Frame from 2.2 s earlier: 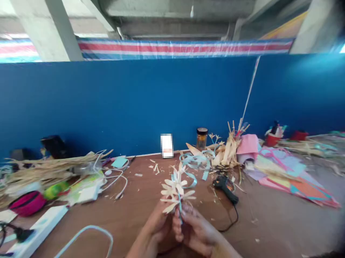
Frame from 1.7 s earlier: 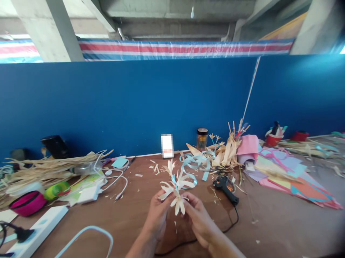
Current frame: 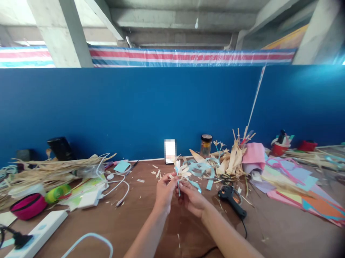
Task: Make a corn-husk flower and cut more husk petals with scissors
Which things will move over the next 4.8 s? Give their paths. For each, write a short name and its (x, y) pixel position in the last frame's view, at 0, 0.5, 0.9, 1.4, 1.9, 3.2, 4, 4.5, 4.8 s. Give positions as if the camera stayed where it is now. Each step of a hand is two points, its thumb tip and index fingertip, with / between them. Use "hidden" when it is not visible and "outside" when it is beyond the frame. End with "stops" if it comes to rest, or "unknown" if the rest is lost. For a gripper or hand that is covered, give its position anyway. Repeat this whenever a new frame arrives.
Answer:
corn-husk flower with blue-wrapped stem: (180, 176) (176, 177) (176, 177) (166, 172) (171, 176) (179, 180) stops
black hot glue gun: (231, 199) (231, 199) (231, 199) (231, 199) (229, 197) (198, 178) (199, 180) stops
left hand: (179, 176)/(177, 175) (175, 178)/(175, 180) (176, 180)/(176, 180) (167, 177)/(166, 176) (172, 178)/(169, 176) (179, 183)/(179, 184) (180, 183)/(181, 184) unknown
right hand: (180, 183)/(178, 185) (176, 187)/(173, 188) (178, 187)/(175, 192) (184, 194)/(182, 190) (231, 206)/(237, 200) (202, 181)/(199, 184) (204, 176)/(200, 190) (202, 177)/(197, 188) (205, 177)/(199, 187)

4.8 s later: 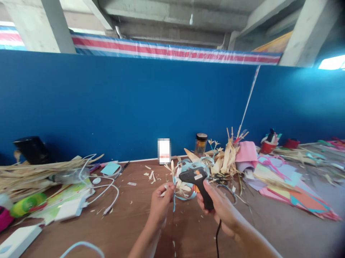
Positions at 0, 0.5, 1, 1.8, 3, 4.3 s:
black hot glue gun: (198, 182) (197, 183) (195, 185) (195, 186) (195, 187) (235, 172)
right hand: (203, 181)/(196, 191) (203, 181)/(198, 197) (202, 184)/(196, 198) (201, 185)/(194, 196) (200, 191)/(194, 197) (238, 178)/(229, 177)

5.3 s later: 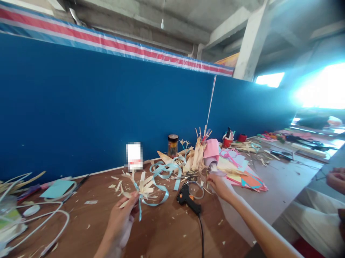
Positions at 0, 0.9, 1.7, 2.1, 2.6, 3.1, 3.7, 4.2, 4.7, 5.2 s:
corn-husk flower with blue-wrapped stem: (140, 191) (142, 190) (147, 196) (148, 199) (146, 198) (147, 198) (147, 195) (137, 194) (111, 194) (128, 202)
left hand: (139, 195)/(138, 193) (139, 195)/(139, 195) (145, 197)/(146, 198) (148, 198)/(148, 203) (148, 197)/(148, 203) (148, 199)/(149, 205) (144, 196)/(146, 200) (135, 193)/(135, 195) (112, 199)/(110, 195) (129, 203)/(129, 198)
right hand: (211, 181)/(207, 182) (204, 182)/(203, 183) (167, 181)/(165, 183) (158, 183)/(156, 185) (151, 188)/(152, 191) (152, 188)/(153, 189) (162, 174)/(163, 178) (205, 169)/(203, 169) (175, 178)/(174, 179) (159, 179)/(158, 184)

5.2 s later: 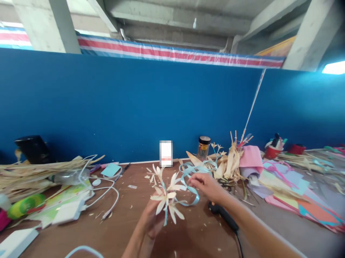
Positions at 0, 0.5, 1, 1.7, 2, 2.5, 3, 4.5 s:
corn-husk flower with blue-wrapped stem: (166, 195) (172, 207) (175, 205) (180, 205) (183, 209) (178, 208) (180, 211) (185, 210)
left hand: (167, 196)/(166, 192) (176, 206)/(176, 200) (177, 205)/(176, 202) (178, 204)/(177, 206) (181, 206)/(178, 210) (178, 207)/(177, 206) (179, 208)/(179, 206) (183, 207)/(184, 206)
right hand: (193, 180)/(191, 184) (192, 182)/(182, 189) (182, 216)/(175, 202) (200, 174)/(199, 171) (189, 200)/(191, 190) (192, 173)/(191, 173) (181, 196)/(181, 195) (182, 203)/(186, 205)

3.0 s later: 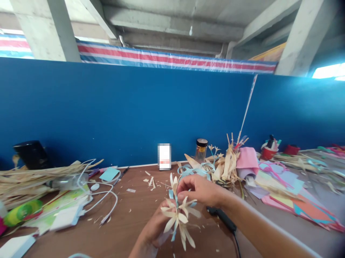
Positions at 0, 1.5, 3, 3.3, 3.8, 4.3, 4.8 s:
corn-husk flower with blue-wrapped stem: (178, 212) (183, 211) (185, 214) (176, 199) (164, 186) (176, 184) (197, 169)
left hand: (177, 210)/(177, 208) (181, 208)/(182, 208) (187, 215)/(188, 209) (176, 201)/(176, 199) (163, 188)/(163, 191) (168, 190)/(162, 180) (160, 191)/(160, 201)
right hand: (179, 197)/(179, 196) (180, 204)/(184, 206) (182, 208)/(182, 208) (185, 184)/(183, 188) (172, 204)/(169, 200) (174, 191)/(175, 193) (197, 182)/(198, 182)

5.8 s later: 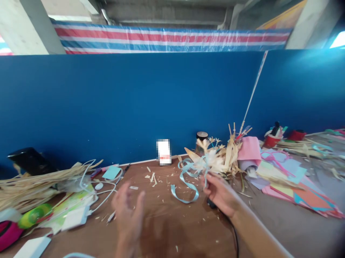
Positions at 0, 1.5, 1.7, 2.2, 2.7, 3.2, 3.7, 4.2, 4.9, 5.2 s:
corn-husk flower with blue-wrapped stem: (205, 162) (167, 200) (170, 200) (170, 204) (177, 194) (170, 196) (174, 198) (174, 198) (174, 197) (186, 188)
left hand: (142, 194)/(134, 186) (162, 216)/(160, 202) (152, 209)/(155, 199) (163, 202)/(163, 205) (150, 199)/(150, 191) (170, 202)/(170, 203) (175, 205)/(169, 200) (176, 205)/(173, 205) (176, 203)/(175, 201) (170, 208)/(159, 190)
right hand: (206, 176)/(206, 176) (170, 213)/(169, 212) (173, 214)/(173, 217) (175, 219)/(173, 214) (178, 207)/(179, 207) (174, 212)/(176, 213) (177, 207)/(176, 207) (178, 207)/(177, 205) (177, 206)/(175, 203) (187, 196)/(187, 198)

